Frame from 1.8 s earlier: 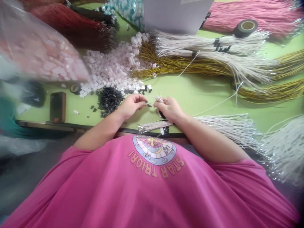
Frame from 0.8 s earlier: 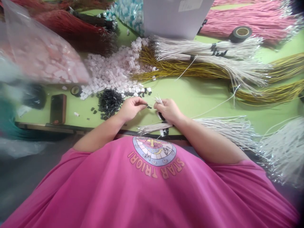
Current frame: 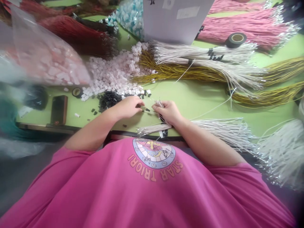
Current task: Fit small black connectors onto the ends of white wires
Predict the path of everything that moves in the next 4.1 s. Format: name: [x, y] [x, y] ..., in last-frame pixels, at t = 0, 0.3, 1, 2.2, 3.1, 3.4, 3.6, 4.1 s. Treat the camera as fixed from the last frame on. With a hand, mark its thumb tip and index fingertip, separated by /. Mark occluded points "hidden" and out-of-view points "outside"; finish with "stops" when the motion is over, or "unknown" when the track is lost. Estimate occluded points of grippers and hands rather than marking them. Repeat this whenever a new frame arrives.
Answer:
small black connector: hidden hidden hidden hidden [147, 105] [148, 111] stops
left hand: [143, 108]/[146, 107] [151, 96]/[149, 96] [146, 109]/[147, 107] [149, 110]/[150, 110] [146, 103]/[146, 103] [148, 110]/[147, 109] [148, 110]/[147, 109] [147, 109]/[147, 106]

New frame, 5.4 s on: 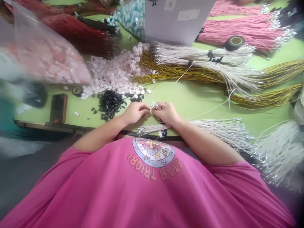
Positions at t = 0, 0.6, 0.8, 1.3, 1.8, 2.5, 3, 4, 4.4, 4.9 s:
small black connector: hidden hidden hidden hidden [144, 101] [148, 107] [148, 108] [148, 109] [148, 110] hidden
left hand: [148, 111]/[149, 111] [148, 91]/[146, 90] [147, 92]/[149, 88] [149, 94]/[149, 94] [145, 100]/[144, 100] [146, 109]/[147, 108] [146, 109]/[147, 108] [146, 109]/[147, 108] [146, 111]/[147, 110] [142, 101]/[144, 100]

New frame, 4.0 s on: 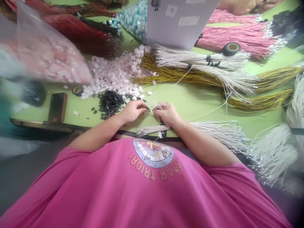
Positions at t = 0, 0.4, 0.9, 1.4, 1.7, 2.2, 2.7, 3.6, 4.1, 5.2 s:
small black connector: hidden hidden [144, 100] [146, 106] [147, 109] [148, 110] [148, 110] [149, 112] hidden hidden
left hand: [147, 110]/[148, 109] [147, 112]/[148, 111] [142, 102]/[144, 101] [143, 102]/[142, 103] [146, 109]/[147, 109] [147, 112]/[146, 109] [148, 112]/[145, 109] [150, 115]/[146, 113] [139, 103]/[136, 101] [135, 105]/[136, 106]

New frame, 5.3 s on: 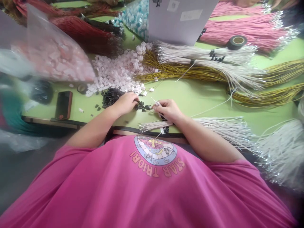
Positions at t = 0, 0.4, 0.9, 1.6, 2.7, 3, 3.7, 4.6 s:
small black connector: [138, 101] [147, 107] [149, 106] [148, 107] hidden hidden hidden hidden
small black connector: hidden hidden hidden hidden hidden [146, 101] [150, 109] hidden
left hand: [137, 102]/[139, 102] [144, 106]/[147, 107] [145, 107]/[147, 105] [146, 108]/[146, 106] [140, 95]/[141, 95] [144, 101]/[146, 100] [148, 109]/[150, 107] [142, 103]/[141, 104]
right hand: [153, 108]/[153, 110] [154, 109]/[154, 110] [153, 108]/[154, 110] [154, 108]/[156, 111] [156, 107]/[154, 107] [155, 107]/[155, 109] [156, 108]/[159, 111] [156, 109]/[155, 111]

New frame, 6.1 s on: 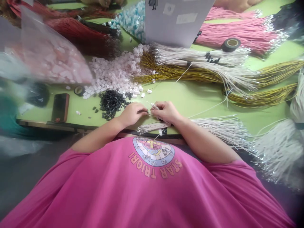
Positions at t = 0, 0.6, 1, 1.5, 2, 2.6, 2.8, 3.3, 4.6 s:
small black connector: hidden [141, 106] [146, 107] [146, 109] [148, 111] [146, 111] hidden hidden hidden
small black connector: hidden hidden hidden hidden hidden hidden hidden [139, 104] [147, 111]
left hand: [147, 114]/[147, 113] [140, 105]/[140, 106] [146, 106]/[147, 109] [146, 109]/[147, 107] [147, 112]/[149, 110] [144, 111]/[146, 109] [135, 105]/[138, 102] [138, 105]/[140, 105] [146, 111]/[147, 109]

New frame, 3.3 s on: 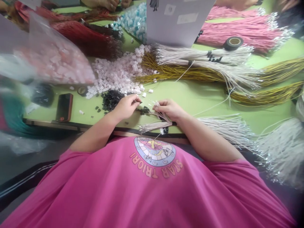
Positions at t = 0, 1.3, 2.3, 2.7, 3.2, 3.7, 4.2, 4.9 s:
small black connector: [141, 103] [149, 110] hidden hidden hidden hidden hidden hidden
small black connector: hidden hidden hidden [138, 105] [146, 109] [148, 109] stops
left hand: [140, 104]/[142, 104] [148, 111]/[149, 108] [134, 105]/[135, 104] [135, 106]/[135, 107] [146, 106]/[145, 107] [148, 109]/[149, 106] [150, 111]/[150, 110] [150, 112]/[151, 110]

